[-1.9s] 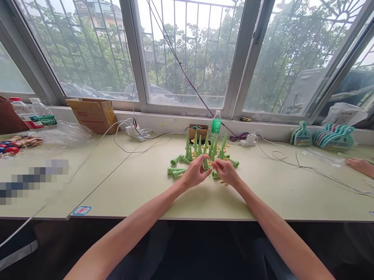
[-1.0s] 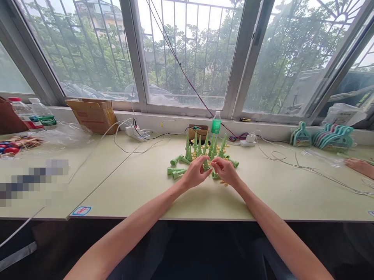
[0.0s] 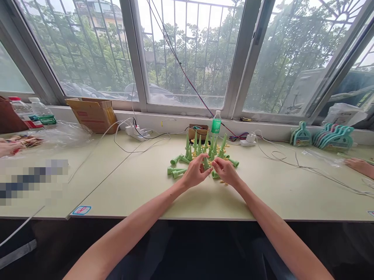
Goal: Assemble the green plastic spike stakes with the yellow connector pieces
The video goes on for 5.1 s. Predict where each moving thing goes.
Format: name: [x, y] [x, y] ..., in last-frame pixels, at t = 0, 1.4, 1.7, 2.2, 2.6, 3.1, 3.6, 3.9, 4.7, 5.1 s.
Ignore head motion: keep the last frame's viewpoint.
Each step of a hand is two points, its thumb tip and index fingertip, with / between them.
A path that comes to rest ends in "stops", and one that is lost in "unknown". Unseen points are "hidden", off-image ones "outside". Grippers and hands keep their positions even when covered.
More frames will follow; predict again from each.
left hand: [212, 169]/[210, 159] [214, 167]/[209, 156] [214, 168]/[209, 156] [215, 175]/[213, 160] [214, 172]/[211, 155] [208, 159]/[207, 163] [208, 157]/[208, 176] [209, 158]/[209, 175] [214, 168]/[208, 167] [212, 166]/[207, 169]
right hand: [213, 162]/[215, 168] [213, 164]/[210, 160] [213, 164]/[210, 162] [213, 163]/[218, 172] [213, 162]/[218, 170] [217, 158]/[218, 165] [215, 161]/[215, 166] [215, 161]/[215, 166] [215, 160]/[219, 170] [219, 157]/[221, 167]

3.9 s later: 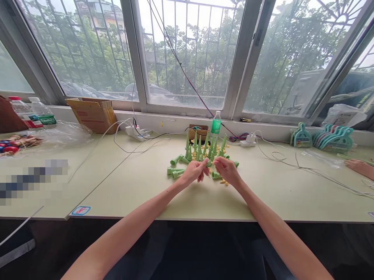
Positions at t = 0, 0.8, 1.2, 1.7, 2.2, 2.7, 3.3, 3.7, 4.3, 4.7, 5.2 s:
left hand: [209, 159]/[209, 175] [214, 168]/[208, 168] [212, 166]/[207, 169] [208, 157]/[211, 171] [208, 158]/[210, 172] [213, 168]/[212, 164] [212, 163]/[209, 164] [210, 160]/[211, 179] [214, 167]/[209, 173] [214, 171]/[208, 170] [213, 170]/[207, 169]

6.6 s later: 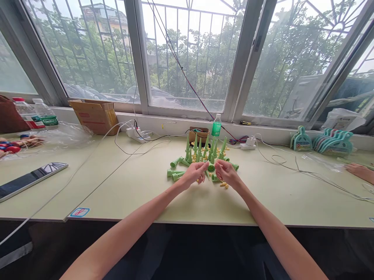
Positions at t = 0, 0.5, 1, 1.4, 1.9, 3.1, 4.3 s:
left hand: [210, 163]/[208, 173] [214, 172]/[211, 167] [212, 169]/[210, 165] [211, 163]/[210, 179] [212, 165]/[209, 172] [212, 168]/[209, 165] [214, 173]/[212, 171]

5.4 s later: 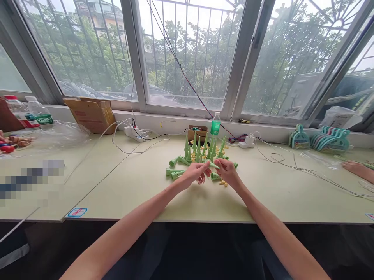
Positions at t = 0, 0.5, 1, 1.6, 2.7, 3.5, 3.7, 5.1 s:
left hand: [211, 161]/[211, 174] [212, 164]/[208, 172] [213, 171]/[212, 166] [213, 170]/[211, 164] [213, 173]/[212, 169] [211, 162]/[210, 174] [211, 162]/[211, 174] [210, 162]/[209, 168]

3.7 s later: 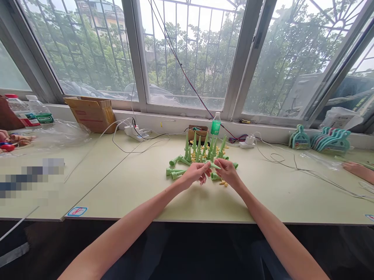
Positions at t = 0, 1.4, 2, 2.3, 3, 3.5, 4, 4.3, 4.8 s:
left hand: [211, 162]/[212, 174] [210, 162]/[209, 168] [213, 165]/[210, 173] [214, 170]/[211, 174] [212, 173]/[216, 167] [214, 173]/[213, 174] [214, 172]/[211, 175] [215, 173]/[213, 174] [215, 169]/[212, 172]

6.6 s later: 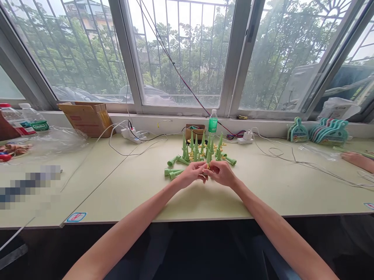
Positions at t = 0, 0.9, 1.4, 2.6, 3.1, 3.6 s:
small yellow connector piece: hidden hidden [217, 160] [214, 164] [210, 161] [208, 160]
left hand: [208, 165]/[211, 172] [208, 169]/[203, 169] [207, 170]/[204, 170] [208, 170]/[205, 170] [207, 167]/[206, 169] [206, 161]/[203, 166]
right hand: [204, 171]/[215, 173] [217, 155]/[221, 164] [218, 160]/[216, 161] [217, 165]/[213, 164] [212, 162]/[210, 162] [211, 161]/[209, 162]

